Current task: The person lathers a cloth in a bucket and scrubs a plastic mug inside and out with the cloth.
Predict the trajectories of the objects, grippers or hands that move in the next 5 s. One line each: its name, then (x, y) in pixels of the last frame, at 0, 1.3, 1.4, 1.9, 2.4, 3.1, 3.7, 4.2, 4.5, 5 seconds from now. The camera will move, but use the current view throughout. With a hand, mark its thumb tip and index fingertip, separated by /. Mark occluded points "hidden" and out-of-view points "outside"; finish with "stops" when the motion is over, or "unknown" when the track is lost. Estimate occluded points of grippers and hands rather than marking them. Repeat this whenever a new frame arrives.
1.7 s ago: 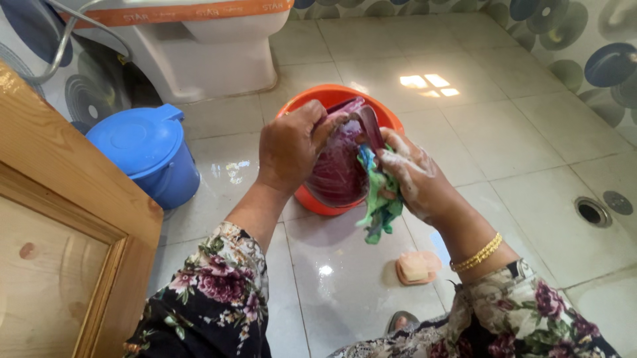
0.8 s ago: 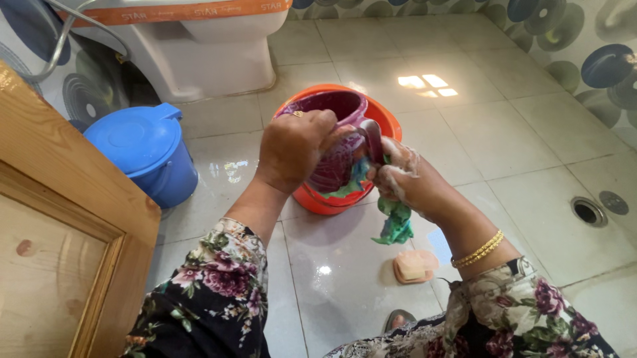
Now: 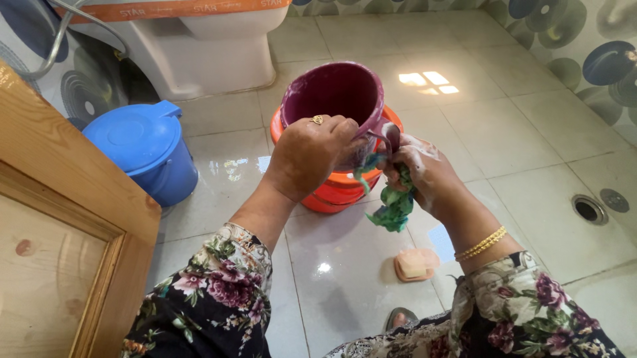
purple plastic mug: (334, 111) (333, 150) (337, 151) (345, 180) (367, 162) (377, 158) (379, 162) (370, 170) (379, 178) (378, 159)
green and blue cloth: (392, 197) (384, 194) (389, 193) (385, 178) (380, 162) (363, 140) (353, 163) (343, 185) (338, 198) (346, 178)
left hand: (363, 142)/(349, 132) (368, 163)/(376, 164) (367, 167)/(376, 168) (347, 157)/(357, 154) (370, 145)/(363, 161) (346, 119)/(348, 155) (350, 118)/(348, 157) (332, 115)/(340, 155) (367, 111)/(357, 154) (355, 109)/(347, 146)
right hand: (396, 159)/(388, 155) (379, 136)/(376, 137) (383, 138)/(375, 148) (360, 178)/(360, 168) (385, 131)/(372, 138) (366, 139)/(348, 148) (367, 150)/(356, 148) (343, 174)/(338, 172) (353, 179)/(336, 179) (355, 162)/(348, 161)

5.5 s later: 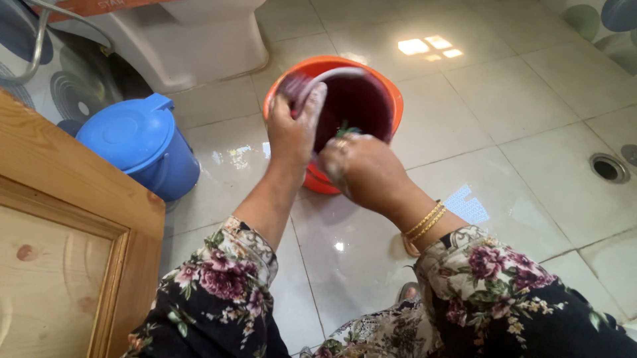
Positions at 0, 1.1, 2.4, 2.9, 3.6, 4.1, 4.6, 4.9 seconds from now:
purple plastic mug: (343, 114) (365, 124) (380, 118) (384, 116) (344, 79) (349, 99) (366, 97) (373, 103)
green and blue cloth: (345, 132) hidden hidden hidden (328, 104) (353, 113) (373, 120) hidden
left hand: (317, 90)/(307, 90) (361, 102)/(373, 100) (376, 104)/(382, 101) (381, 107)/(385, 104) (313, 80)/(288, 55) (314, 88)/(318, 79) (334, 101)/(337, 84) (326, 99)/(353, 93)
right hand: (325, 159)/(336, 160) (318, 126)/(313, 125) (324, 131)/(329, 114) (324, 138)/(332, 120) (326, 114)/(325, 104) (321, 144)/(320, 138) (323, 119)/(317, 94) (334, 133)/(331, 108)

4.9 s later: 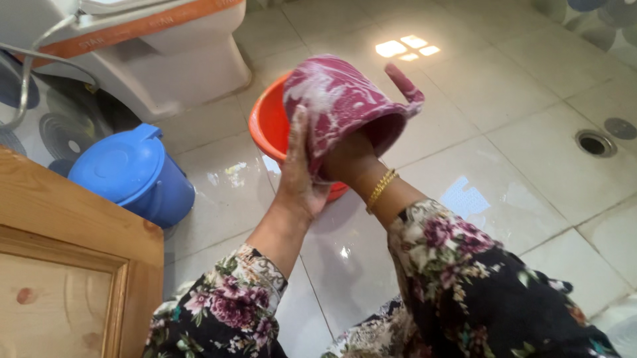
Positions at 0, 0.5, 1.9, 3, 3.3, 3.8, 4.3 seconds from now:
purple plastic mug: (343, 111) (342, 113) (332, 110) (309, 103) (326, 108) (312, 92) (307, 96)
green and blue cloth: hidden hidden hidden hidden hidden (300, 128) (288, 144)
left hand: (297, 113)/(324, 103) (293, 115)/(317, 101) (274, 116)/(308, 97) (248, 116)/(299, 97) (280, 114)/(323, 100) (260, 103)/(299, 89) (254, 109)/(297, 89)
right hand: (312, 143)/(307, 118) (298, 133)/(295, 110) (294, 130)/(297, 103) (287, 151)/(279, 143) (284, 120)/(272, 112) (289, 133)/(282, 131) (287, 134)/(282, 131)

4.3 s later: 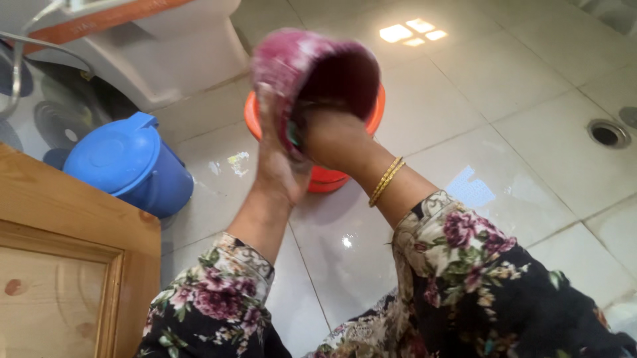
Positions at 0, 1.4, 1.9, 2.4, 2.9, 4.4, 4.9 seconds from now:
purple plastic mug: (315, 85) (322, 81) (330, 89) (337, 96) (360, 118) (312, 127) (326, 127)
green and blue cloth: (294, 134) (319, 108) (302, 122) (332, 114) (331, 126) (298, 181) (305, 168)
left hand: (259, 96)/(304, 77) (276, 90)/(313, 76) (286, 100)/(322, 88) (303, 102)/(326, 91) (336, 105)/(334, 110) (269, 76)/(288, 70) (284, 85)/(302, 82)
right hand: (293, 123)/(288, 121) (310, 115)/(296, 113) (310, 125)/(311, 108) (316, 102)/(311, 98) (317, 135)/(310, 130) (301, 176)/(292, 163) (304, 160)/(300, 159)

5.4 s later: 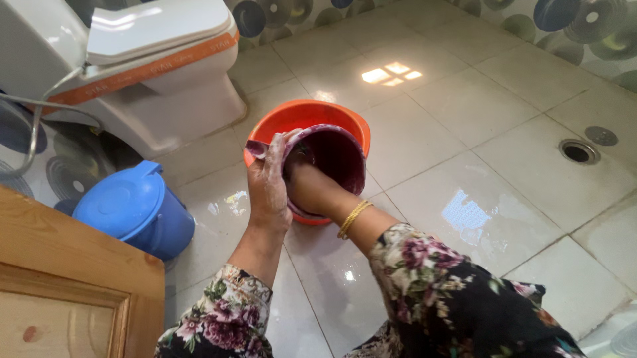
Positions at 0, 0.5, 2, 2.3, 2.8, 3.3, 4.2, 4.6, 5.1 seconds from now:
purple plastic mug: (320, 167) (313, 169) (327, 168) (328, 159) (309, 151) (320, 163) (316, 154) (329, 147) (326, 142)
green and blue cloth: (288, 194) (282, 184) hidden hidden hidden hidden (299, 168) (293, 168) (321, 150)
left hand: (274, 138)/(293, 132) (264, 140)/(283, 138) (278, 136)/(303, 138) (292, 135)/(314, 141) (298, 138)/(310, 135) (283, 138)/(302, 138) (248, 135)/(284, 127) (270, 149)/(272, 126) (295, 156)/(303, 130)
right hand: (286, 175)/(284, 166) (284, 185)/(281, 180) (288, 175)/(280, 166) (300, 162)/(298, 150) (306, 169)/(306, 153) (307, 187)/(307, 178) (297, 149)/(279, 151) (292, 130)/(292, 158) (342, 101)/(312, 126)

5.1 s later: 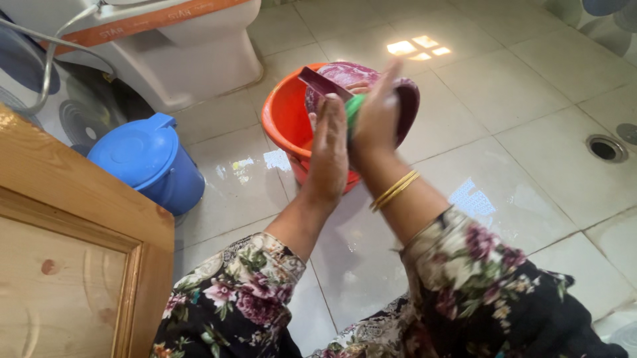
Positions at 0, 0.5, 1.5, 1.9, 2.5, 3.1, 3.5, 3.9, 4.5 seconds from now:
purple plastic mug: (358, 104) (345, 104) (369, 113) (337, 123) (351, 116) (355, 129) (338, 139) (332, 147) (336, 131)
green and blue cloth: (354, 111) (373, 106) (339, 138) (330, 179) (349, 182) (332, 185) (345, 192) (348, 208) (341, 185)
left hand: (325, 115)/(333, 89) (329, 113)/(353, 101) (255, 82)/(349, 76) (325, 108)/(315, 83) (363, 121)/(371, 110) (340, 120)/(346, 98) (326, 128)/(330, 111) (302, 143)/(324, 110) (308, 130)/(334, 100)
right hand: (388, 57)/(347, 84) (419, 65)/(377, 86) (326, 152)/(332, 134) (339, 181)/(324, 161) (350, 162)/(345, 146) (341, 176)/(339, 172) (343, 187)/(342, 185) (337, 194)/(336, 191) (342, 183)/(336, 179)

